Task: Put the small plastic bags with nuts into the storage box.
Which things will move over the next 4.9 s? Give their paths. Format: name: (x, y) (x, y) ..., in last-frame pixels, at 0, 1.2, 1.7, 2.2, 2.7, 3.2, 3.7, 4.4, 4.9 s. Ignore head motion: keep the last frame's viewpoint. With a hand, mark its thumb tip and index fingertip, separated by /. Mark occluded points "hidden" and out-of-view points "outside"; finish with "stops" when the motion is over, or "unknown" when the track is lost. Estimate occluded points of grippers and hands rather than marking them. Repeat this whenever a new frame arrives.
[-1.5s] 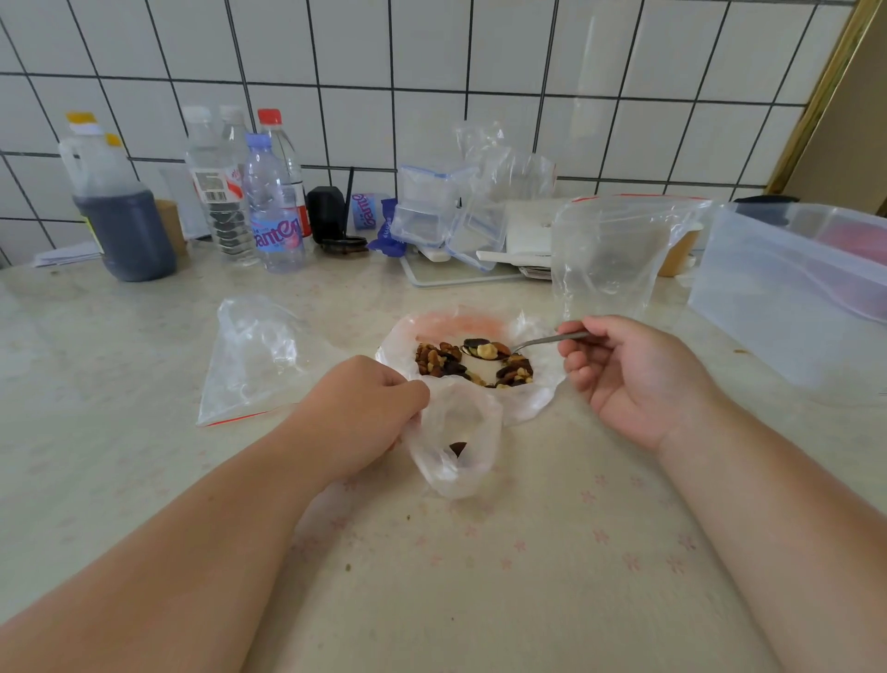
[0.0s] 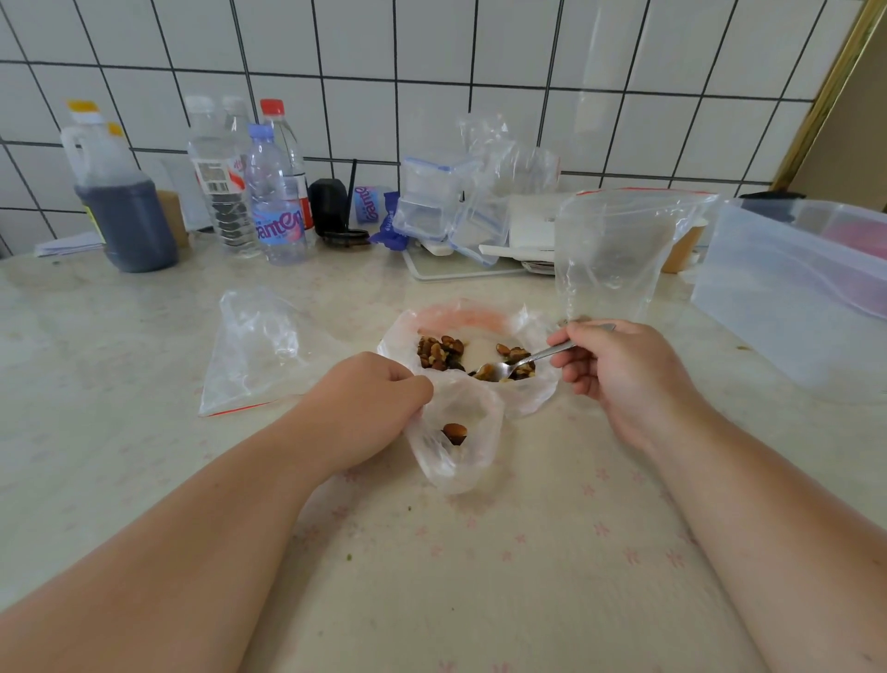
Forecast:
metal spoon: (541, 354) (509, 372) (545, 331) (531, 352) (528, 361) (539, 335) (502, 376) (519, 375) (551, 327)
left hand: (419, 393)/(401, 414) (422, 385)/(404, 413) (420, 389)/(402, 415) (422, 389)/(404, 416) (422, 388)/(405, 421) (423, 385)/(404, 422) (421, 387)/(404, 422) (404, 402)/(375, 431) (395, 334)/(375, 375)
right hand: (570, 333)/(549, 343) (531, 326)/(516, 356) (591, 290)/(567, 310) (563, 330)/(541, 342) (549, 344)/(533, 353) (575, 314)/(556, 325) (529, 338)/(509, 362) (551, 327)/(527, 357) (592, 314)/(564, 317)

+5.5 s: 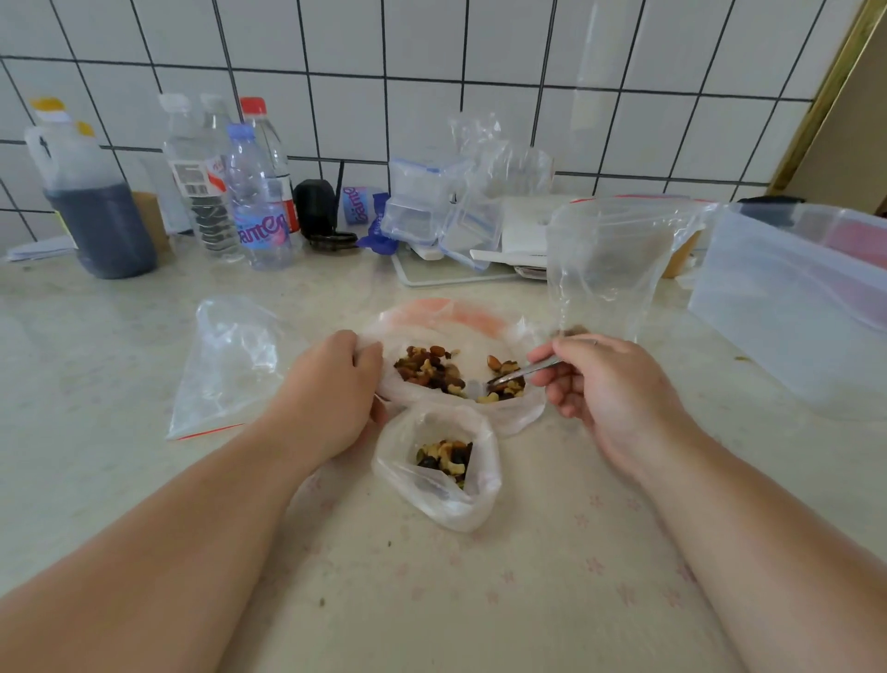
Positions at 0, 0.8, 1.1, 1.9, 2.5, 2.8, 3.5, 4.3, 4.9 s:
metal spoon: (524, 372) (525, 356) (512, 381) (506, 371) (521, 353) (531, 356) (508, 368) (511, 383) (515, 379)
left hand: (372, 338)/(368, 377) (396, 357)/(382, 400) (381, 363)/(368, 391) (398, 327)/(384, 313) (385, 371)/(373, 360) (376, 368)/(369, 393) (390, 355)/(375, 387) (389, 361)/(377, 386) (390, 364)/(374, 385)
right hand: (556, 351)/(530, 362) (560, 330)/(540, 346) (543, 328)/(524, 360) (527, 339)/(504, 358) (545, 335)/(524, 344) (561, 342)/(533, 348) (534, 354)/(516, 362) (545, 329)/(529, 361) (559, 322)/(531, 358)

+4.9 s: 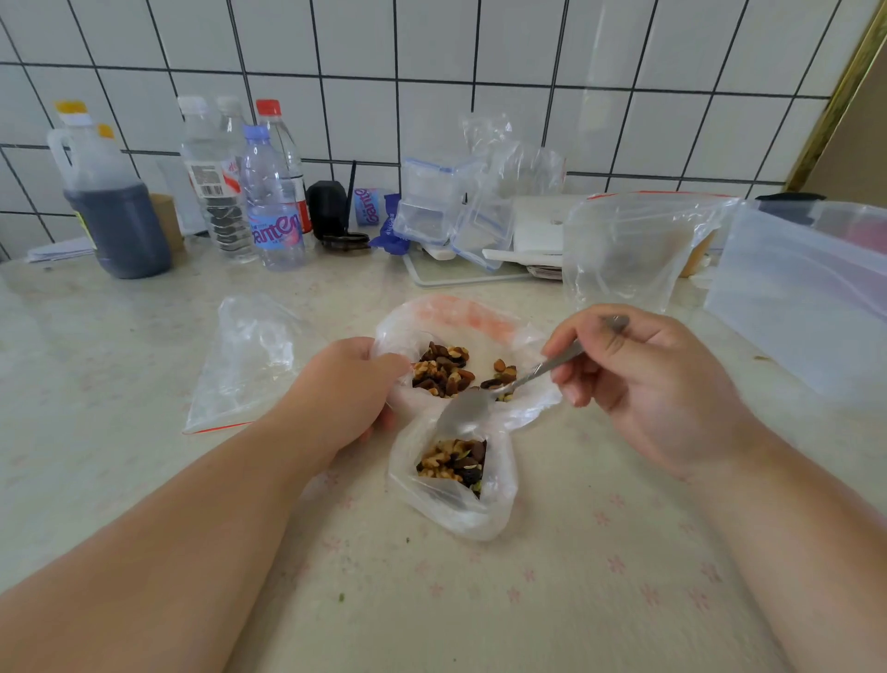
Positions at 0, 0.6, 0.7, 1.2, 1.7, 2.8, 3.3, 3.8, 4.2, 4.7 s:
metal spoon: (535, 373) (528, 343) (523, 348) (521, 366) (534, 355) (540, 355) (526, 351) (512, 372) (533, 350) (531, 349)
right hand: (580, 316)/(551, 352) (558, 333)/(533, 329) (548, 340)/(523, 334) (551, 348)/(528, 359) (576, 335)/(554, 345) (596, 297)/(572, 327) (558, 339)/(533, 342) (545, 360)/(522, 364) (573, 341)/(553, 343) (572, 334)/(550, 340)

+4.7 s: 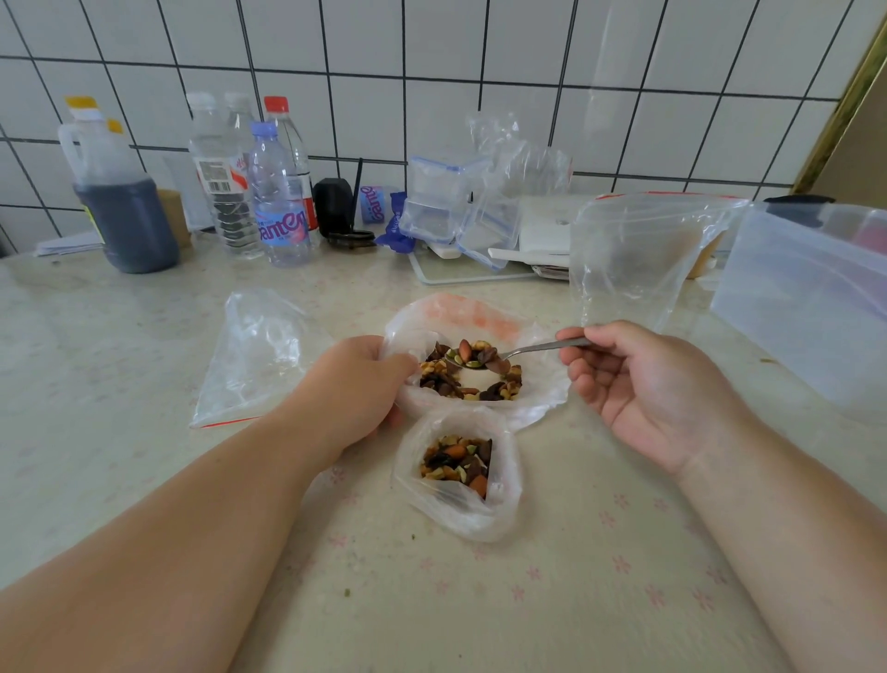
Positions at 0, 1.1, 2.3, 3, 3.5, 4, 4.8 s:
metal spoon: (538, 348) (547, 338) (531, 368) (539, 368) (524, 394) (545, 339) (523, 370)
left hand: (412, 355)/(401, 384) (413, 356)/(397, 382) (415, 354)/(395, 380) (414, 353)/(400, 384) (415, 357)/(395, 381) (415, 358)/(400, 382) (410, 415)/(404, 459)
right hand: (579, 334)/(557, 340) (590, 318)/(566, 328) (564, 351)/(547, 355) (578, 331)/(563, 348) (559, 349)/(535, 376) (593, 310)/(566, 325) (547, 355)/(526, 362)

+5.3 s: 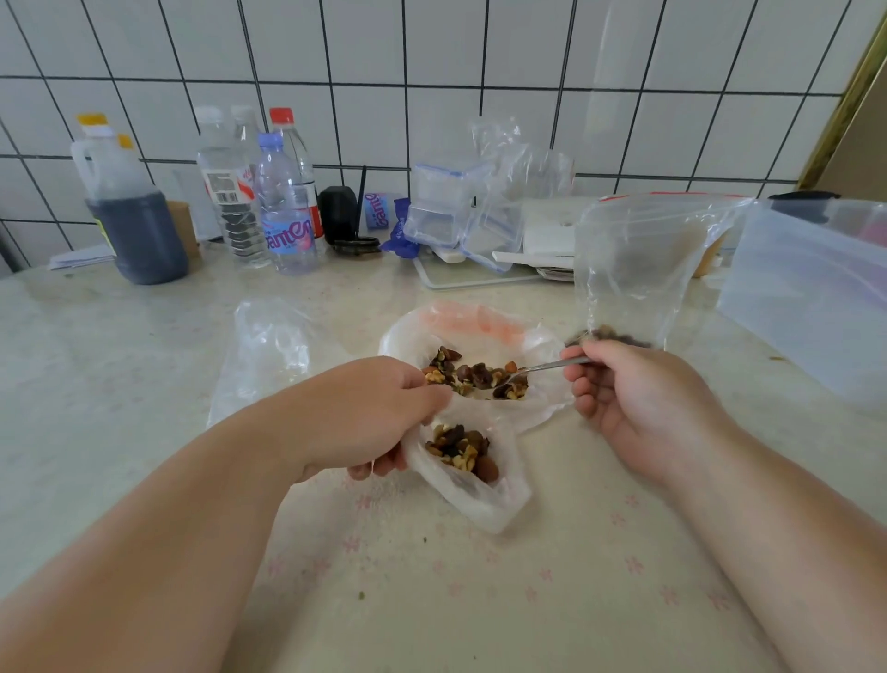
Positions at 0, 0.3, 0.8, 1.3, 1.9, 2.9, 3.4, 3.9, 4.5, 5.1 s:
metal spoon: (534, 368) (541, 361) (514, 391) (522, 385) (521, 355) (536, 359) (507, 403) (535, 400) (521, 347) (525, 371)
left hand: (449, 391)/(417, 432) (451, 411)/(436, 446) (426, 405)/(405, 448) (428, 405)/(414, 452) (426, 412)/(411, 457) (429, 404)/(405, 447) (434, 395)/(414, 443) (449, 385)/(421, 437) (439, 412)/(420, 462) (440, 412)/(420, 457)
right hand: (578, 346)/(560, 356) (583, 334)/(568, 348) (548, 347)/(523, 373) (574, 337)/(540, 364) (554, 335)/(531, 343) (580, 338)/(561, 346) (538, 364)/(510, 387) (559, 351)/(540, 381) (545, 331)/(521, 335) (557, 343)/(533, 352)

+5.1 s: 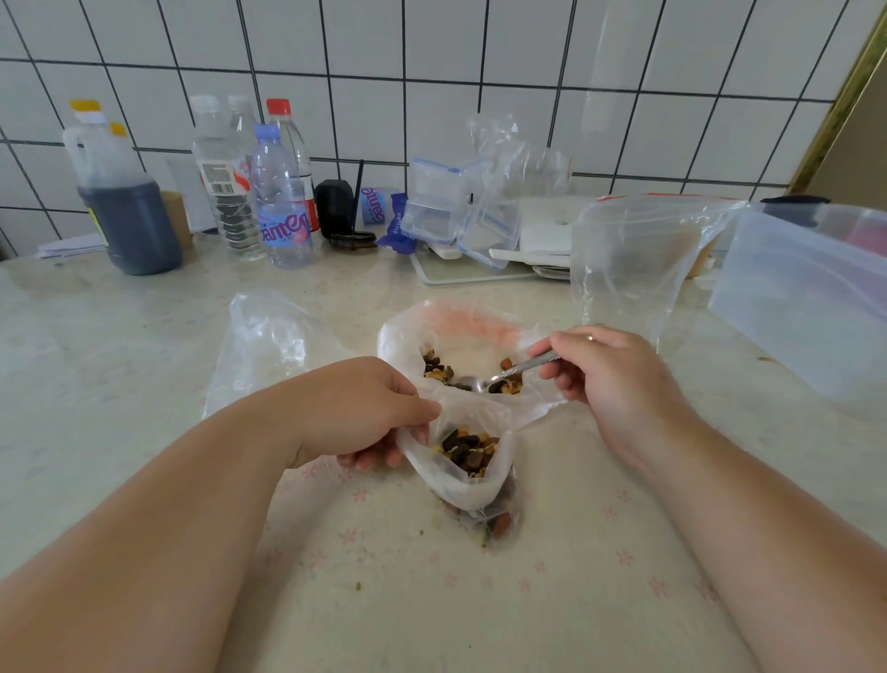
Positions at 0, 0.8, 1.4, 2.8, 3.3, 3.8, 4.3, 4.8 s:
metal spoon: (521, 368) (535, 361) (504, 411) (525, 378) (540, 362) (504, 408) (547, 345) (522, 379)
left hand: (437, 407)/(417, 451) (433, 403)/(408, 450) (433, 406)/(410, 448) (434, 405)/(412, 450) (436, 402)/(411, 449) (437, 404)/(415, 446) (445, 385)/(430, 442) (439, 383)/(436, 435)
right hand: (554, 340)/(529, 349) (577, 336)/(556, 349) (548, 369)/(520, 391) (555, 359)/(536, 369) (579, 327)/(565, 344) (538, 374)/(519, 392) (590, 315)/(568, 329) (551, 384)/(534, 382)

